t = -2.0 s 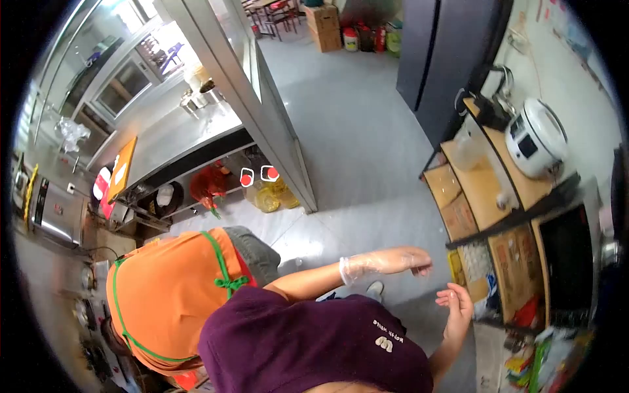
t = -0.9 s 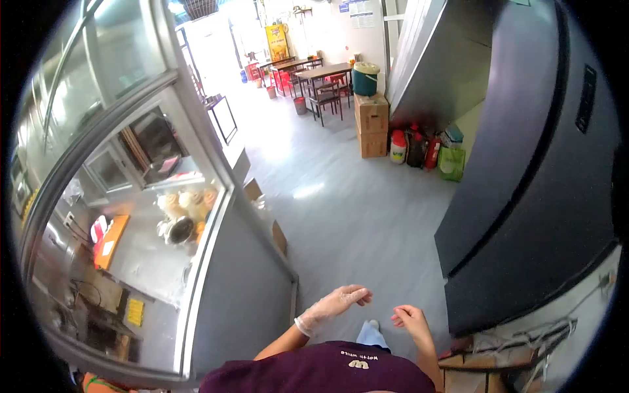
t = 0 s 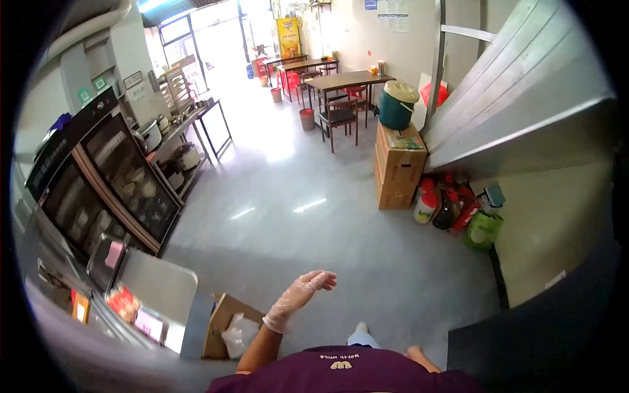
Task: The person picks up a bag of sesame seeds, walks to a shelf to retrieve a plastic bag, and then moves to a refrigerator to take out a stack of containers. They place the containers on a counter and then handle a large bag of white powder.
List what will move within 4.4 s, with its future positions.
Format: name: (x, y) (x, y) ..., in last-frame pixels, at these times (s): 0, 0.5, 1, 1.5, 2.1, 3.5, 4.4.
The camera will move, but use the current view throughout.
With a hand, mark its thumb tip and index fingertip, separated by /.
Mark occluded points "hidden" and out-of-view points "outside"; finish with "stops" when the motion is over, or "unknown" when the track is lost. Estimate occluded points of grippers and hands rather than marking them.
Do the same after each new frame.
left hand: (325, 276)/(333, 279) (309, 178)/(316, 185) (266, 132)/(270, 137) (272, 107)/(274, 111) (261, 88)/(263, 91) (272, 45)/(272, 43) (300, 31)/(298, 29)
right hand: (404, 348)/(401, 351) (379, 242)/(379, 246) (340, 187)/(340, 190) (338, 163)/(338, 166) (304, 121)/(304, 123) (294, 91)/(294, 92) (327, 55)/(327, 56)

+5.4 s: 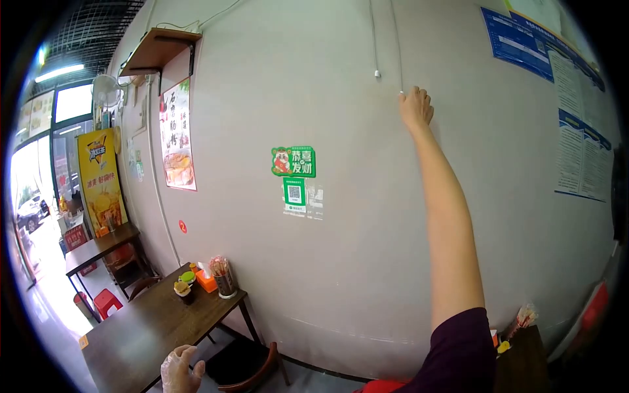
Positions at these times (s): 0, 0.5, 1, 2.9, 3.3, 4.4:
left hand: (199, 363)/(197, 350) (225, 348)/(219, 335) outside unknown
right hand: (403, 94)/(413, 94) (395, 99)/(399, 101) (347, 258)/(348, 247) unknown

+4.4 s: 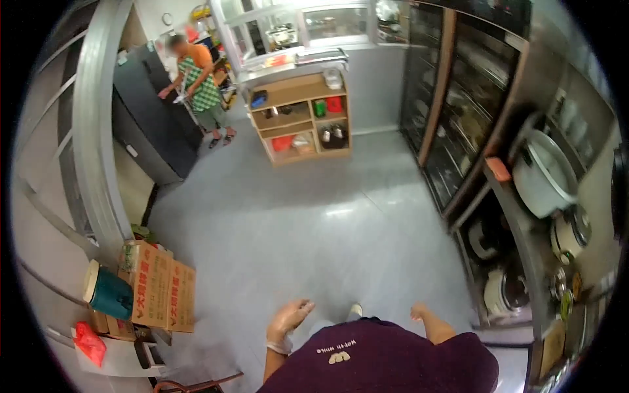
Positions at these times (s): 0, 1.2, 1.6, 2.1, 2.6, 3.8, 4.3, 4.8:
stack of white rectangular plates: hidden (442, 56) (442, 56) (442, 56) (442, 56) (451, 67) (451, 65) (432, 62)
glass cabinet door with copper trim: (422, 81) (422, 81) (422, 81) (439, 81) (377, 53) (379, 46) stops
left hand: (312, 303)/(306, 300) (374, 99)/(376, 102) (384, 87)/(385, 91) (396, 61)/(397, 63) (380, 38)/(379, 39) (442, 59)/(445, 66) (441, 59)/(444, 57) (422, 55)/(425, 58)
right hand: (409, 312)/(411, 316) (438, 129)/(437, 133) (436, 70)/(437, 68) (433, 66)/(434, 67) (420, 64)/(421, 61) (456, 67)/(455, 70) (457, 67)/(458, 70) (437, 64)/(437, 68)

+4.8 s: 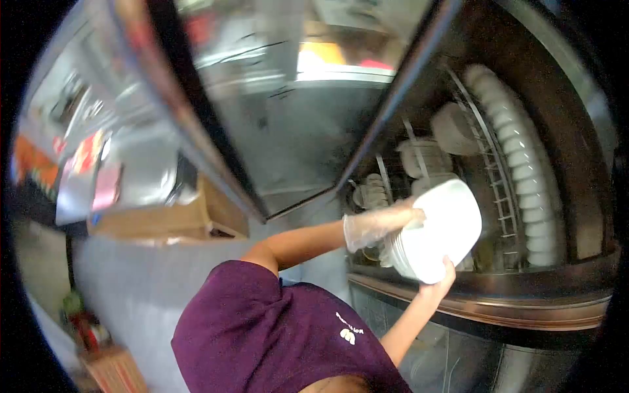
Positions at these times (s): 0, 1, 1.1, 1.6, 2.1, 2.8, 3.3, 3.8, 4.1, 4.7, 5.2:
stack of white rectangular plates: (437, 232) (96, 257) (78, 240) (71, 196) stops
stack of white rectangular plates: (438, 225) (438, 225) (438, 225) (438, 225) (438, 225) (438, 225) (449, 224) (450, 224) (450, 224) (448, 226) (425, 236)
left hand: (423, 218)/(426, 212) (86, 284)/(87, 262) (69, 264)/(71, 247) (59, 209)/(67, 204) (63, 220)/(65, 214) (131, 262)/(139, 260) (141, 263)/(149, 268) (141, 267)/(147, 268) (149, 284)/(150, 278) (148, 266)/(156, 271) (157, 267)/(165, 272)
right hand: (446, 256)/(441, 246) (95, 271)/(101, 251) (77, 247)/(83, 232) (67, 195)/(71, 189) (83, 222)/(83, 212) (421, 241)/(415, 241) (440, 235)/(436, 233) (442, 236)/(437, 236) (443, 237)/(440, 236) (435, 227)/(437, 229) (403, 253)/(406, 251)

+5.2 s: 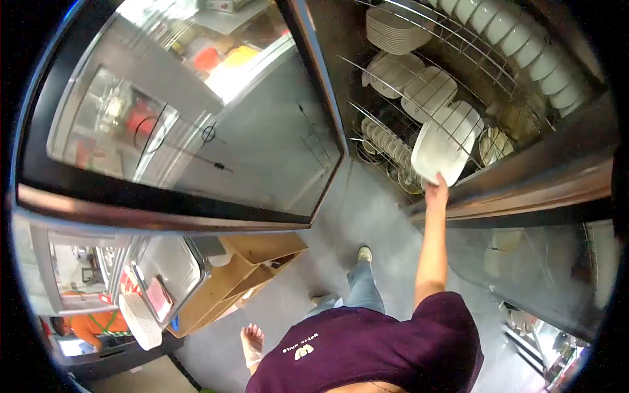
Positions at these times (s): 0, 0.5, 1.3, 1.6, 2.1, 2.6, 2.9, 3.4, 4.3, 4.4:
stack of white rectangular plates: (446, 143) (351, 256) (187, 342) (157, 340) (134, 320) stops
glass cabinet door with copper trim: (197, 128) (197, 128) (197, 128) (197, 128) (197, 128) (197, 128) (161, 225) (219, 283) hidden hidden
left hand: (241, 328)/(250, 327) (237, 328)/(245, 321) (173, 362)/(174, 350) (142, 359)/(143, 345) (122, 331)/(123, 321) (127, 340)/(123, 332) (133, 349)/(124, 341) (146, 356)/(150, 345) outside outside/(174, 388)
right hand: (438, 173)/(440, 169) (358, 299)/(363, 283) (197, 364)/(190, 338) (162, 366)/(153, 340) (138, 345)/(136, 324) (133, 312)/(118, 307) (147, 229)/(145, 222) (183, 309)/(185, 306) (125, 349)/(120, 343) (124, 357)/(118, 353)

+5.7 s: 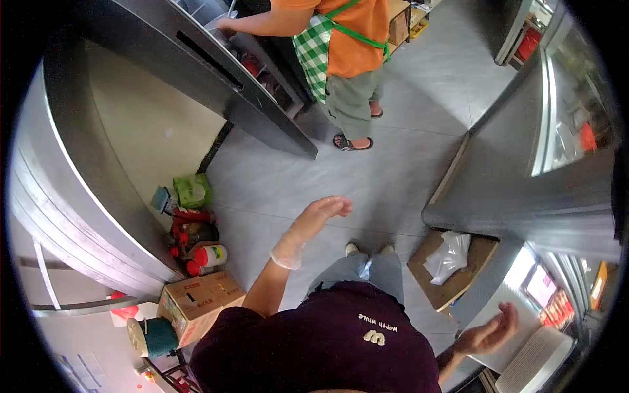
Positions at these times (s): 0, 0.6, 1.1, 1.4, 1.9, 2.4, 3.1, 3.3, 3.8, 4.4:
stack of white rectangular plates: (543, 362) (543, 362) (543, 362) (543, 362) (543, 362) (543, 362) (543, 362) (537, 369) (531, 373) (525, 367)
left hand: (342, 203)/(352, 204) (368, 106)/(376, 109) (382, 88)/(389, 92) (365, 99)/(373, 105) (444, 142)/(449, 156) (515, 330)/(509, 332) (533, 329)/(531, 322) (553, 333)/(551, 324) (559, 349)/(557, 344) (532, 343)/(527, 340)
right hand: (504, 319)/(511, 308) (490, 121)/(490, 111) (487, 126)/(491, 115) (459, 127)/(465, 111) (497, 254)/(508, 247) outside (519, 392)/(521, 386) (527, 380)/(529, 371) (523, 378)/(524, 364) (526, 365)/(528, 354)

